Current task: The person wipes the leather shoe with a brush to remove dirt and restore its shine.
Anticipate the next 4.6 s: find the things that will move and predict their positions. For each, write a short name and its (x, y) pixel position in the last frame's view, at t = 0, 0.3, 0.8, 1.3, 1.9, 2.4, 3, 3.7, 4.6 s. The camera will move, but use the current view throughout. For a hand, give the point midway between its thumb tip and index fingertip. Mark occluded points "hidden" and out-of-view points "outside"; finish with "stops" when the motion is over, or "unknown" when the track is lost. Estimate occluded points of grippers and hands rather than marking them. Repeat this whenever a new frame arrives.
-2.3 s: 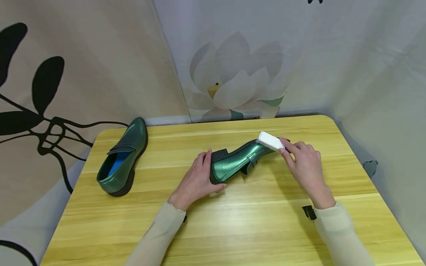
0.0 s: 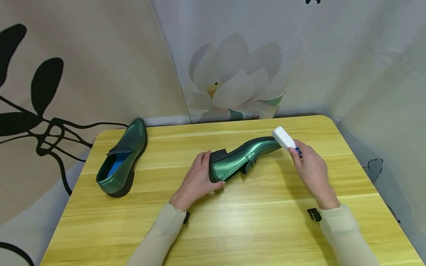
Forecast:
white shoe brush with blue handle: (288, 143) (283, 145) (277, 148) (270, 153) (259, 164) (249, 173) (248, 160) (274, 150) (295, 147)
right hand: (288, 145) (280, 146) (276, 150) (268, 155) (257, 165) (245, 172) (246, 162) (272, 151) (293, 149)

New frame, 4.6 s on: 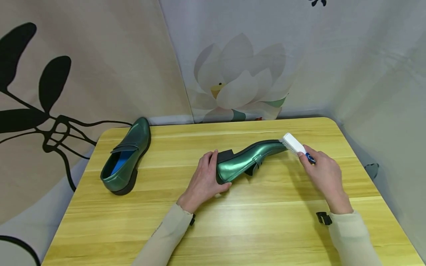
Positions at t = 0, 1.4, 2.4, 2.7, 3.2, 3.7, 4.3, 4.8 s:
white shoe brush with blue handle: (298, 149) (275, 152) (301, 149) (296, 144) (283, 145) (272, 148) (264, 150) (255, 157)
right hand: (296, 150) (273, 153) (302, 150) (295, 147) (284, 148) (273, 150) (265, 152) (256, 160)

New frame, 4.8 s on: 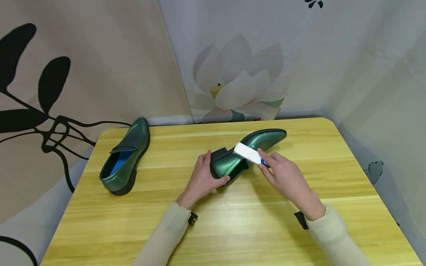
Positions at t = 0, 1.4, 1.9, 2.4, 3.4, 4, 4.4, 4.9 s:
white shoe brush with blue handle: (254, 157) (248, 157) (270, 142) (255, 147) (279, 143) (257, 152) (274, 145) (298, 143)
right hand: (255, 159) (248, 158) (270, 145) (255, 149) (280, 146) (259, 153) (275, 148) (298, 145)

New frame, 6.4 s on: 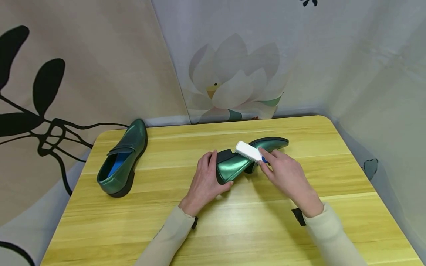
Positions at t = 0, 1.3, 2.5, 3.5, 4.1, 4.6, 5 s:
green leather loafer: (247, 158) (241, 147) (235, 139) (211, 142) (178, 145) (171, 148) (169, 150)
white shoe brush with blue handle: (254, 154) (294, 141) (277, 148) (275, 151) (272, 150) stops
left hand: (220, 166) (213, 156) (230, 139) (201, 141) (168, 145) (163, 145) (142, 133)
right hand: (255, 157) (295, 142) (278, 151) (276, 154) (273, 153) stops

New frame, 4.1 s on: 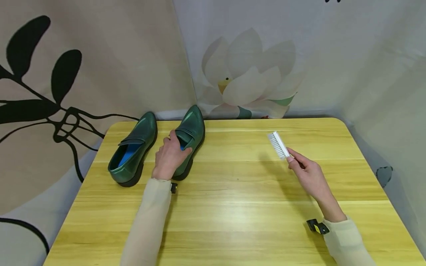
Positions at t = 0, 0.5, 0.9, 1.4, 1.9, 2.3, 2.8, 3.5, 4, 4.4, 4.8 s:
green leather loafer: (134, 149) (134, 149) (134, 149) (136, 146) (137, 146) (137, 125) (202, 122) (258, 149) (250, 154) (254, 157) (254, 157)
white shoe brush with blue handle: (283, 150) (282, 150) (282, 151) (281, 150) (281, 151) (282, 150) (292, 148) (312, 146) (307, 145) (287, 151) (285, 150)
left hand: (178, 139) (173, 139) (153, 126) (131, 143) (130, 146) (128, 131) (188, 130) (244, 148) (239, 151) (246, 154) (242, 151)
right hand: (283, 152) (282, 153) (282, 153) (282, 153) (282, 154) (282, 153) (291, 151) (310, 150) (305, 150) (287, 154) (284, 152)

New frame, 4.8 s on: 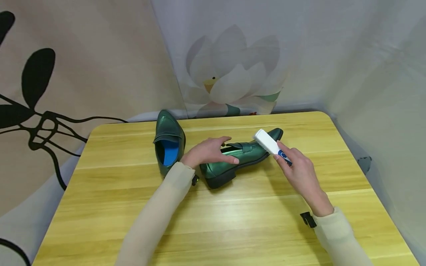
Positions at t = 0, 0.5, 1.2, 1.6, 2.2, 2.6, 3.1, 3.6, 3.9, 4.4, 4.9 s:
white shoe brush with blue handle: (273, 147) (270, 143) (241, 160) (234, 164) (239, 167) (232, 173) (258, 160) (235, 162) (232, 164) (239, 156) (248, 152)
left hand: (231, 150) (216, 153) (212, 149) stops
right hand: (272, 149) (270, 146) (241, 163) (234, 166) (239, 166) (234, 171) (257, 161) (235, 162) (232, 165) (238, 160) (248, 156)

